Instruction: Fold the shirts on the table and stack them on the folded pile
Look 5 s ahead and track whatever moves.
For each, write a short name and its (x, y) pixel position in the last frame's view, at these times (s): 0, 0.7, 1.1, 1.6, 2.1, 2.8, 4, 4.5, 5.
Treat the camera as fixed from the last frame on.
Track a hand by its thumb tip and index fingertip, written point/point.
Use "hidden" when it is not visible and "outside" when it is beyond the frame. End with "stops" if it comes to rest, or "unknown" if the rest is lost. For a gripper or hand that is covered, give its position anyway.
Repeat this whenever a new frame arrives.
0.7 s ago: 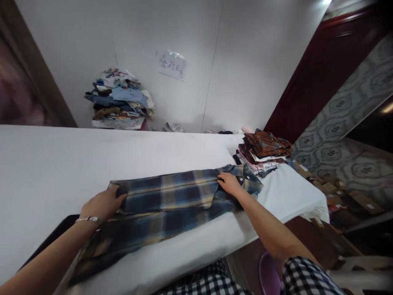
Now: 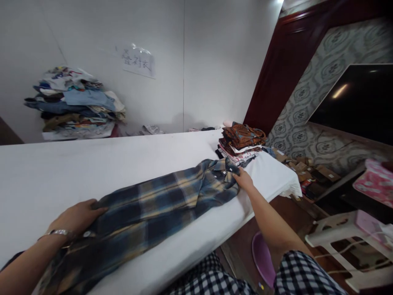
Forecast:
blue and yellow plaid shirt: (161, 209) (166, 206) (181, 202) (186, 197) (197, 192) (171, 199) (187, 194) (185, 195) (188, 197)
left hand: (105, 204)/(96, 208) (96, 213)/(82, 214) (81, 217)/(76, 212) (101, 205)/(94, 193) (148, 185)/(140, 176) (123, 205)/(116, 206) (165, 187)/(154, 183) (160, 193)/(153, 184) (177, 173)/(172, 162)
right hand: (234, 174)/(237, 167) (175, 199)/(171, 188) (157, 222)/(154, 208) (164, 205)/(160, 195) (189, 174)/(185, 169) (168, 201)/(160, 196) (193, 191)/(192, 173) (192, 193)/(191, 178) (216, 210)/(218, 196)

